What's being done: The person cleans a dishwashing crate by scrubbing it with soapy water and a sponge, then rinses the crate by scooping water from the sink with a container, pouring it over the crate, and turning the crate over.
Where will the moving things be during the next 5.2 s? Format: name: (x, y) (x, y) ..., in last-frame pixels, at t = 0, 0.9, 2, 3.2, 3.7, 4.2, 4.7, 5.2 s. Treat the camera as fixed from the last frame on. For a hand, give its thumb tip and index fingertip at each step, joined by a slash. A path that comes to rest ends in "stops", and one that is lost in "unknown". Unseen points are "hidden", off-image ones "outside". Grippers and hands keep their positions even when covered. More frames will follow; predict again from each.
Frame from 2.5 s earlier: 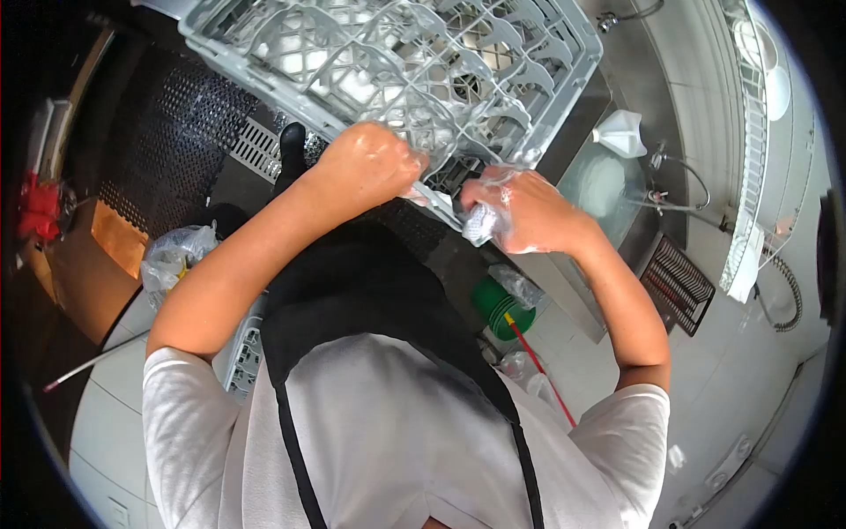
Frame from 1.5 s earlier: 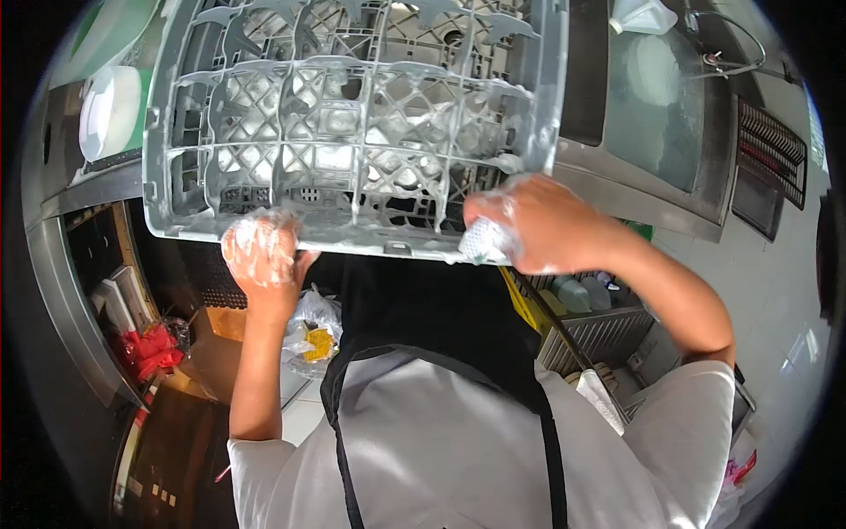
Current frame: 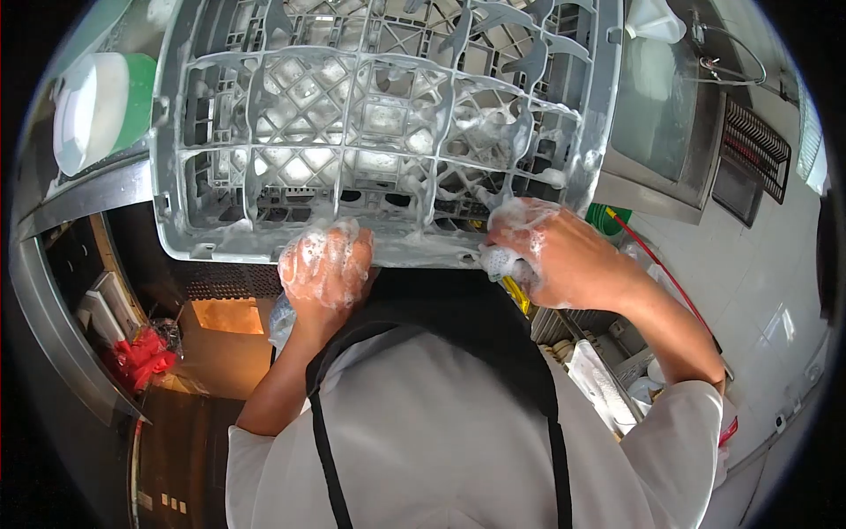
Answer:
gray plastic dishwashing crate: (386, 93) (363, 73) (401, 81) (393, 81) (416, 74) (417, 79) (406, 77) (388, 73)
soapy green and white sponge: (506, 262) (342, 245) (461, 254) (575, 206) (574, 220) (532, 224) (425, 250) (415, 252)
left hand: (359, 259)/(363, 233) (335, 256)/(302, 231) (329, 252)/(296, 220) (333, 261)/(322, 227) (388, 270)/(408, 245) (382, 264)/(419, 237) (376, 260)/(393, 209) (385, 261)/(394, 209)
right hand: (536, 273)/(495, 243) (376, 245)/(325, 227) (484, 264)/(442, 243) (584, 225)/(569, 184) (579, 235)/(580, 196) (531, 235)/(542, 199) (457, 251)/(423, 238) (459, 269)/(411, 236)

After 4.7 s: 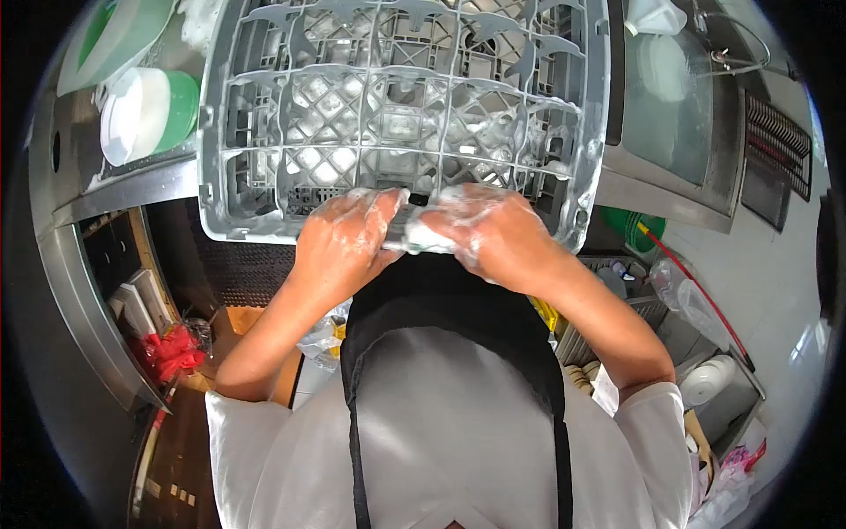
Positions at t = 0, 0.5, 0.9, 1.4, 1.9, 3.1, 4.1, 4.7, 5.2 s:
gray plastic dishwashing crate: (407, 86) (391, 83) (387, 76) (402, 79) (397, 80) (387, 91) (397, 90) (403, 86) (396, 87)
soapy green and white sponge: (428, 235) (420, 238) (534, 233) (485, 240) (448, 227) (517, 243) (492, 243) (471, 244) (373, 230)
left hand: (387, 247)/(399, 198) (394, 247)/(397, 195) (393, 249)/(398, 209) (403, 246)/(412, 229) (397, 252)/(398, 228) (397, 254)/(396, 228) (396, 252)/(393, 228) (397, 255)/(394, 229) (395, 227)/(358, 186)
right hand: (458, 238)/(425, 224) (462, 256)/(415, 223) (559, 251)/(533, 218) (516, 253)/(479, 230) (490, 241)/(449, 212) (546, 264)/(506, 227) (526, 270)/(481, 229) (494, 264)/(462, 224) (398, 254)/(374, 224)

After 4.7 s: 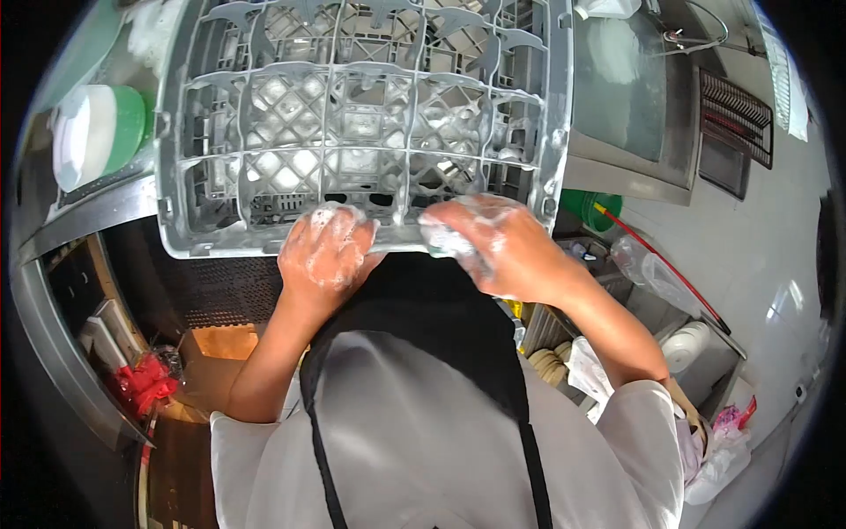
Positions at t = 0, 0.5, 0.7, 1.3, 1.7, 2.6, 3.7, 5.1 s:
gray plastic dishwashing crate: (368, 82) (363, 83) (352, 80) (345, 80) (331, 81) (305, 98) (361, 88) (385, 89)
soapy green and white sponge: (446, 238) (346, 233) (442, 233) (379, 233) (359, 232) (345, 249) (392, 244) (517, 236)
left hand: (370, 257)/(366, 229) (367, 228)/(329, 187) (376, 226)/(324, 186) (355, 211)/(331, 179) (362, 217)/(327, 171) (284, 257)/(200, 221) (291, 258)/(256, 259) (295, 252)/(256, 253)
right hand: (470, 256)/(436, 219) (373, 255)/(346, 226) (469, 247)/(438, 220) (417, 250)/(378, 221) (381, 254)/(347, 223) (379, 265)/(340, 229) (422, 260)/(384, 232) (526, 249)/(512, 219)

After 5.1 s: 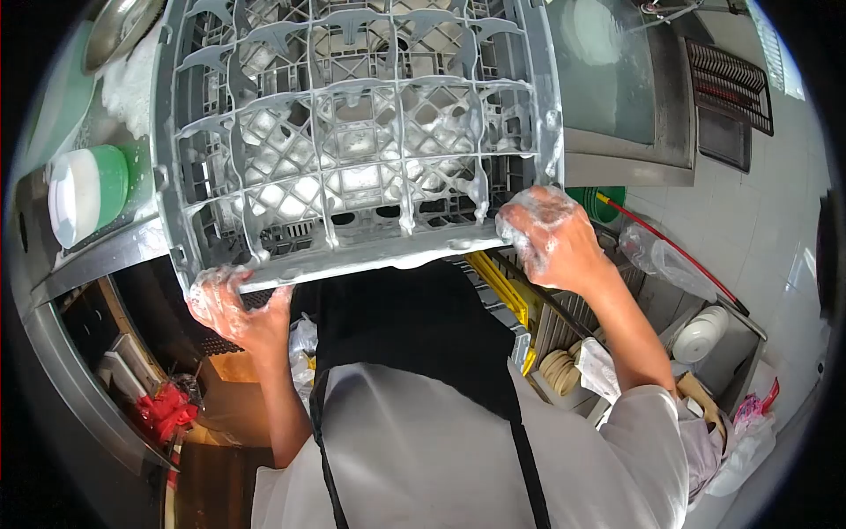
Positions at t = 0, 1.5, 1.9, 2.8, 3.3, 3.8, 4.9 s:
gray plastic dishwashing crate: (357, 95) (288, 96) (249, 68) (331, 68) (347, 83) (326, 86) (318, 87)
soapy green and white sponge: (516, 231) (32, 265) (88, 180) (525, 125) (481, 178) (453, 157) (475, 169)
left hand: (287, 271)/(248, 274) (322, 293)/(253, 225) (333, 279)/(268, 217) (269, 286)/(210, 222) (408, 256)/(405, 203) (413, 242)/(404, 202) (397, 234)/(403, 211)

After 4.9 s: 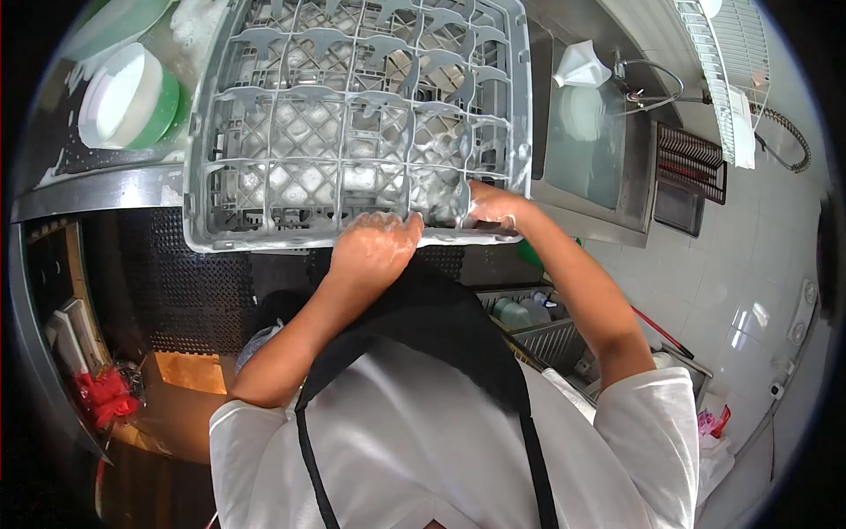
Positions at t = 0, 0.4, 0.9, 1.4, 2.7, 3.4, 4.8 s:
gray plastic dishwashing crate: (366, 106) (373, 110) (386, 108) (378, 110) (367, 105) (369, 106) (336, 118)
soapy green and white sponge: (461, 201) (458, 199) (456, 199) (454, 200) (468, 197) (455, 195) (369, 138)
left hand: (399, 237)/(408, 218) (356, 251)/(371, 216) (348, 244)/(367, 228) (352, 242)/(366, 231) (352, 244)/(356, 236) (370, 252)/(359, 241) (371, 257)/(355, 245)
right hand: (449, 213)/(451, 206) (469, 202)/(466, 199) (473, 209)/(471, 207) (461, 217)/(454, 201) (469, 204)/(464, 187) (470, 211)/(470, 204) (388, 147)/(385, 131)

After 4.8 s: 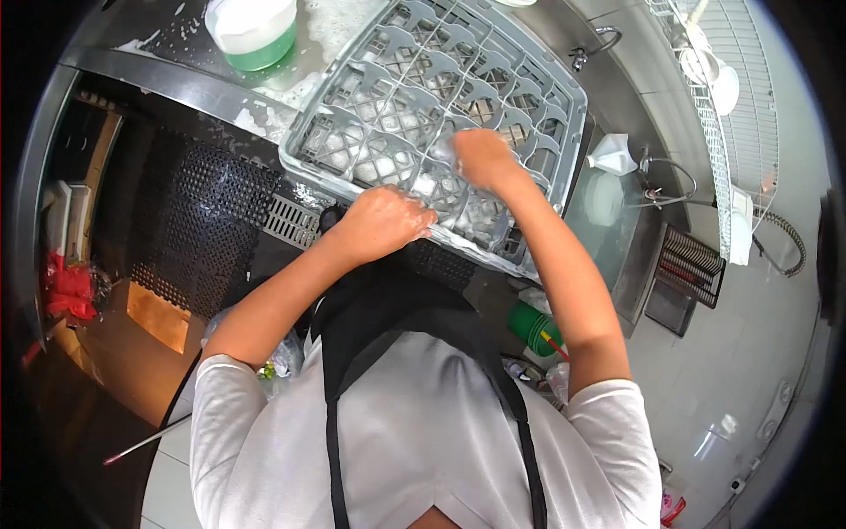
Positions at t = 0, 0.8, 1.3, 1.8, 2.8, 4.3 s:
gray plastic dishwashing crate: (443, 119) (429, 116) (438, 116) (461, 116) (486, 134) (485, 129)
soapy green and white sponge: (447, 151) hidden hidden hidden hidden (519, 198)
left hand: (425, 236)/(416, 222) (422, 226)/(415, 220) (425, 232)/(417, 221) (429, 235)/(420, 222) (471, 262)/(469, 242) (472, 263)/(463, 243)
right hand: (459, 163)/(460, 150) (458, 158)/(454, 155) (455, 159)/(450, 156) (452, 157)/(441, 151) (519, 213)/(514, 206) (521, 213)/(520, 203)

